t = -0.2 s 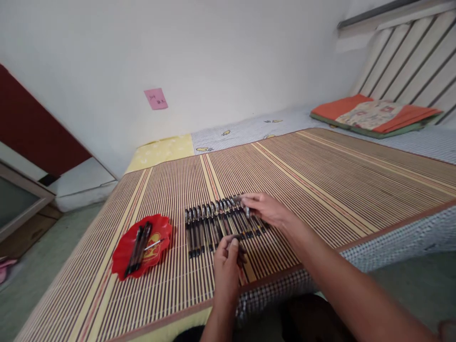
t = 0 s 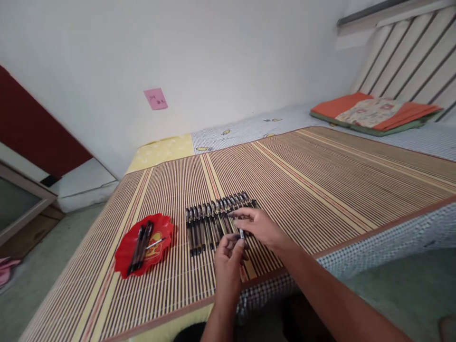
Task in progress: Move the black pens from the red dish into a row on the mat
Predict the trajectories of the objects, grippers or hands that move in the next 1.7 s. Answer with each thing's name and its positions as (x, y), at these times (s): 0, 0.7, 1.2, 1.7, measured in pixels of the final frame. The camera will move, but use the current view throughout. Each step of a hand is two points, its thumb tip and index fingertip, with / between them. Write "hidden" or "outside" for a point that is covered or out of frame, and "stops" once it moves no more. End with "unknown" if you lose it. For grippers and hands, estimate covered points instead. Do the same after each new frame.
black pen: (241, 234) (258, 195) (255, 203) (257, 206)
left hand: (242, 239)/(240, 239) (244, 241)/(246, 241) (246, 242)/(248, 243) (246, 241)/(249, 244)
right hand: (233, 220)/(230, 216) (251, 200)/(251, 198) (250, 193)/(253, 192) (252, 192)/(253, 193)

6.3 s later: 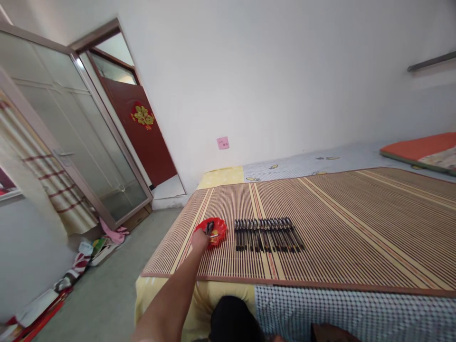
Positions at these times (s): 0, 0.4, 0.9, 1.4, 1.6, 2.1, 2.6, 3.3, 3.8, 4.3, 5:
black pen: (209, 230) (208, 244) (258, 326) (257, 339) (258, 333) (263, 336) (262, 339) outside outside outside (265, 309)
left hand: (211, 230)/(207, 234) (212, 248)/(212, 252) (259, 335)/outside (260, 332)/outside (263, 332)/(258, 339) (261, 334)/(257, 341) (261, 337)/outside (258, 332)/outside (260, 334)/outside (261, 330)/outside (269, 299)/(267, 309)

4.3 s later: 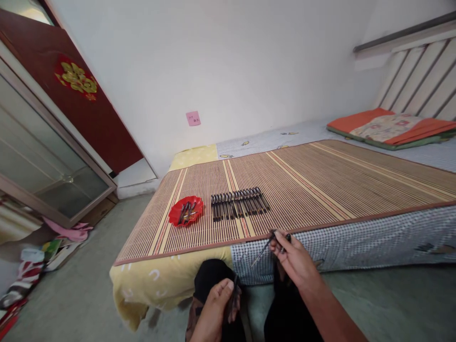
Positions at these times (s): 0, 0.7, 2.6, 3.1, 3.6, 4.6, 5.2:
black pen: (234, 296) (239, 262) (275, 193) (273, 195) (266, 188) (249, 220) (265, 188)
left hand: (236, 279)/(239, 294) (242, 254)/(241, 262) unknown
right hand: (273, 234)/(272, 233) (254, 237)/(254, 244) (272, 192)/(274, 196) (271, 188)/(270, 191) (261, 181)/(261, 184) (251, 218)/(250, 217) (263, 186)/(265, 186)

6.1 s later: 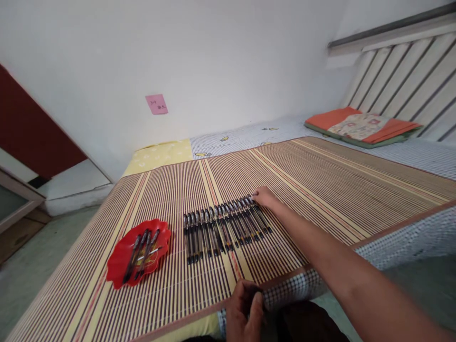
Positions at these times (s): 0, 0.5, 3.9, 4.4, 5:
right hand: (252, 197)/(253, 199) (251, 199)/(252, 198) outside outside outside

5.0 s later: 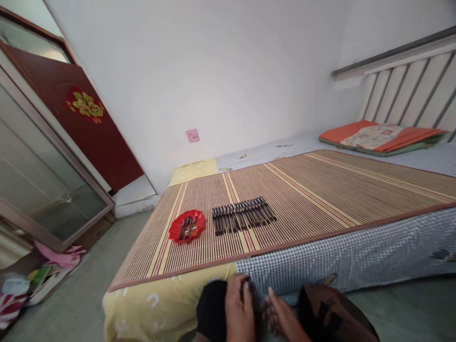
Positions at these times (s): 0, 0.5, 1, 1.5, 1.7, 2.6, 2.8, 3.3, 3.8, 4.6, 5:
black pen: (192, 224) (192, 220) (210, 226) (270, 299) (269, 299) (263, 303) (261, 303) (264, 309) (264, 311) (269, 311) (267, 319)
left hand: (244, 280)/(248, 277) (193, 224)/(191, 226) (208, 229)/(206, 232) (278, 312)/(268, 313) (278, 305)/(270, 310) (272, 305)/(264, 303) (269, 304)/(266, 314) (264, 301)/(267, 318) (265, 302)/(267, 316) (270, 306)/(270, 322) (271, 306)/(269, 319)
right hand: (267, 285)/(261, 306) (259, 295)/(255, 303) (264, 284)/(262, 301) (270, 276)/(272, 286) (268, 278)/(274, 289) (264, 284)/(267, 289) (264, 285)/(267, 291) (264, 286)/(265, 291) (262, 288)/(265, 293) (269, 279)/(269, 284) (305, 260)/(303, 260)

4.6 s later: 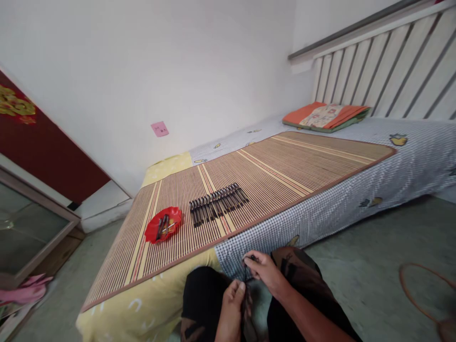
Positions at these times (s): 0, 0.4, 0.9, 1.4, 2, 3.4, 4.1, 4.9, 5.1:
black pen: (246, 285) (244, 292) (239, 283) (239, 270) (252, 195) (259, 194) (259, 197) (243, 215) (241, 214)
left hand: (245, 280)/(247, 294) (245, 280)/(245, 291) (239, 276)/(241, 275) (239, 268)/(239, 266) (268, 262)/(271, 263) (269, 255)/(275, 258) (270, 255)/(275, 257) (244, 219)/(250, 222) (242, 217)/(248, 221)
right hand: (243, 258)/(244, 262) (269, 234)/(269, 234) (241, 261)/(241, 266) (240, 256)/(241, 261) (242, 185)/(249, 187) (257, 197)/(256, 196) (258, 199)/(257, 198) (243, 205)/(241, 209) (241, 211)/(241, 211)

